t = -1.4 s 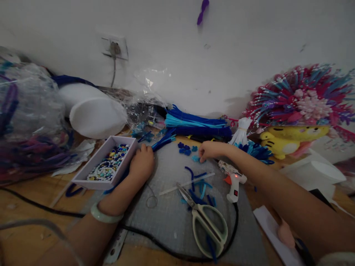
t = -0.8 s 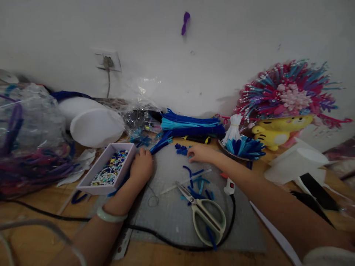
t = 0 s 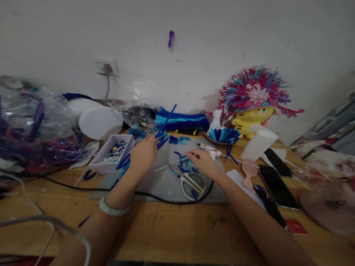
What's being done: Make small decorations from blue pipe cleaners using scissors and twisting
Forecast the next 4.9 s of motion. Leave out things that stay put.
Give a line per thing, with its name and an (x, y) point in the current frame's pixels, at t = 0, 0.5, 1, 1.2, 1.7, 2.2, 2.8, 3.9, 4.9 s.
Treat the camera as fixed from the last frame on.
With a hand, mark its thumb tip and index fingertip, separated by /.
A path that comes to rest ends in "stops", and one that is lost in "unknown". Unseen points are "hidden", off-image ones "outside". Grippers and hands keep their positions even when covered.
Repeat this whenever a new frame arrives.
pale green-handled scissors: (189, 181) (189, 181) (189, 181) (189, 181) (189, 181) (189, 181) (188, 184) (267, 126) (271, 134)
dark blue pipe cleaner: (162, 127) (188, 165) (215, 179) (210, 182) (209, 183) (212, 187) (190, 167) (275, 119) (205, 150)
translucent glue stick: (169, 166) (169, 166) (169, 166) (169, 166) (169, 166) (169, 166) (179, 160) (170, 137) (184, 140)
left hand: (156, 141)/(155, 142) (185, 171)/(188, 163) (152, 153)/(154, 147) (149, 156)/(146, 149) (176, 145)/(175, 138) (162, 146)/(163, 143) (159, 168)/(161, 170) (164, 154)/(165, 156) (171, 156)/(174, 159)
right hand: (187, 155)/(185, 156) (193, 156)/(187, 161) (217, 149)/(210, 161) (211, 152)/(204, 165) (208, 152)/(201, 166) (207, 153)/(200, 162) (186, 176)/(193, 175) (269, 130)/(275, 129) (207, 151)/(203, 152)

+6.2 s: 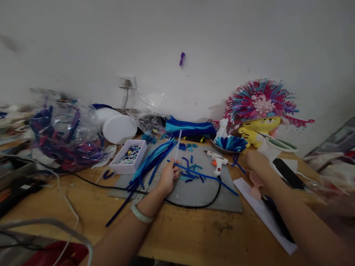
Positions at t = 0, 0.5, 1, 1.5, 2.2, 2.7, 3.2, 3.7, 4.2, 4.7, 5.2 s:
dark blue pipe cleaner: (205, 177) (197, 174) (192, 173) (198, 176) (228, 187) (227, 193) (237, 188) (199, 155) (179, 154) (227, 185) (228, 205)
translucent glue stick: (177, 148) (178, 145) (172, 155) (173, 143) (201, 152) (209, 157) (212, 158) (217, 165) (220, 163) (212, 167) (211, 167)
left hand: (174, 158)/(178, 163) (177, 158)/(178, 164) (176, 158)/(178, 163) (170, 157)/(173, 162) (194, 164)/(191, 170) (198, 169)/(194, 172) (195, 170)/(192, 175) (198, 179)/(200, 184) (201, 173)/(201, 174) (192, 176)/(194, 173) (193, 175)/(195, 175)
right hand: (243, 158)/(245, 159) (177, 163)/(173, 164) (167, 144)/(165, 145) (186, 152)/(187, 157) (196, 171)/(195, 175) (197, 174)/(194, 180) (197, 173)/(197, 174) (199, 170)/(193, 170) (203, 167)/(198, 161) (197, 166)/(194, 176) (198, 175)/(199, 178)

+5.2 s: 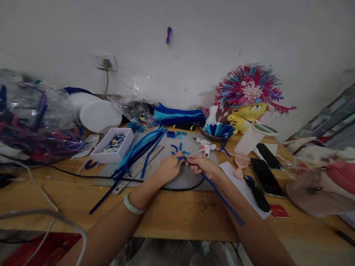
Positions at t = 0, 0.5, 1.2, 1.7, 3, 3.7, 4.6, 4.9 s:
dark blue pipe cleaner: (214, 185) (206, 189) (183, 158) (186, 158) (206, 180) (182, 157) (185, 159) (184, 148)
translucent glue stick: (198, 151) (196, 144) (198, 146) (200, 150) (198, 155) (199, 148) (203, 152) (202, 153)
left hand: (181, 160)/(183, 161) (183, 153)/(181, 159) (185, 154)/(179, 160) (184, 157)/(182, 164) (182, 160)/(183, 161) (183, 153)/(177, 159) (185, 160)/(179, 161) (187, 160)/(183, 161)
right hand: (186, 160)/(186, 162) (186, 154)/(183, 162) (185, 160)/(185, 166) (188, 155)/(189, 156) (184, 159)/(182, 157) (182, 159)/(184, 163) (187, 157)/(181, 154) (186, 155)/(184, 150)

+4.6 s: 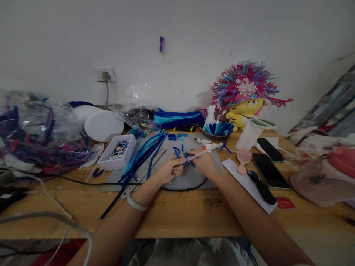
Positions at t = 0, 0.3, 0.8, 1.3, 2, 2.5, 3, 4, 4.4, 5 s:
dark blue pipe cleaner: (187, 159) (185, 149) (199, 161) (203, 174) (180, 147) (186, 146) (185, 160) (185, 155) (191, 165) (184, 164)
left hand: (187, 160)/(181, 162) (189, 160)/(185, 162) (186, 163)/(188, 162) (187, 157)/(183, 159) (183, 158)/(181, 161) (187, 159)/(188, 158) (185, 157)/(184, 160) (185, 159)/(185, 160) (186, 158)/(187, 158) (184, 163)/(182, 170)
right hand: (189, 157)/(183, 155) (188, 156)/(185, 150) (186, 156)/(184, 161) (185, 162)/(186, 164) (185, 161)/(181, 153) (191, 154)/(187, 150) (186, 163)/(185, 167) (191, 151)/(187, 155) (187, 162)/(185, 161) (189, 159)/(186, 163)

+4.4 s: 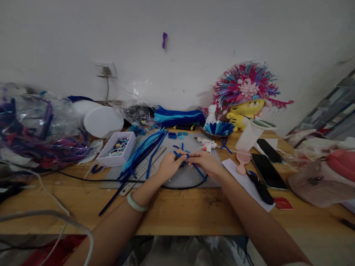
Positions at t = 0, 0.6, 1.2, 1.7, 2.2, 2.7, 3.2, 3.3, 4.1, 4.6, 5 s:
dark blue pipe cleaner: (191, 163) (185, 162) (184, 158) (185, 159) (218, 136) (192, 150) (186, 159) (184, 159) (183, 152) stops
translucent glue stick: (200, 149) (201, 149) (202, 149) (206, 152) (187, 141) hidden hidden hidden hidden hidden hidden
left hand: (186, 156)/(187, 157) (184, 162)/(182, 168) (189, 156)/(184, 160) (181, 153)/(182, 157) (169, 145)/(169, 152) (183, 159)/(182, 146) (188, 162)/(190, 157) (188, 161)/(190, 157) (185, 153)/(183, 150) (186, 153)/(183, 150) (188, 155)/(185, 155)
right hand: (187, 160)/(186, 160) (190, 158)/(186, 161) (184, 157)/(184, 157) (186, 155)/(189, 157) (222, 133)/(224, 136) (200, 143)/(195, 146) (190, 151)/(185, 153) (189, 152)/(183, 154) (197, 149)/(191, 147) (192, 155)/(184, 153) (190, 156)/(184, 151)

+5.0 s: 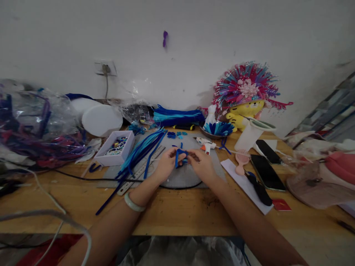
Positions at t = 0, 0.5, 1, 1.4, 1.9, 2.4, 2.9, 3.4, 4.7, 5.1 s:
dark blue pipe cleaner: (180, 153) (181, 150) (180, 153) (181, 156) (181, 158) (181, 160) (175, 159) (180, 155) (185, 156) (184, 154)
left hand: (187, 155)/(184, 154) (182, 150)/(182, 146) (183, 151)/(181, 151) (185, 155)/(184, 155) (185, 158)/(182, 159) (183, 159)/(183, 160) (173, 151)/(169, 154) (172, 147)/(171, 150) (184, 160)/(185, 159) (185, 159)/(187, 162)
right hand: (189, 156)/(183, 151) (188, 155)/(183, 153) (188, 155)/(184, 153) (187, 157)/(183, 153) (186, 162)/(182, 158) (185, 164)/(186, 163) (178, 170)/(179, 170) (184, 160)/(186, 160) (188, 157)/(193, 159) (185, 157)/(187, 160)

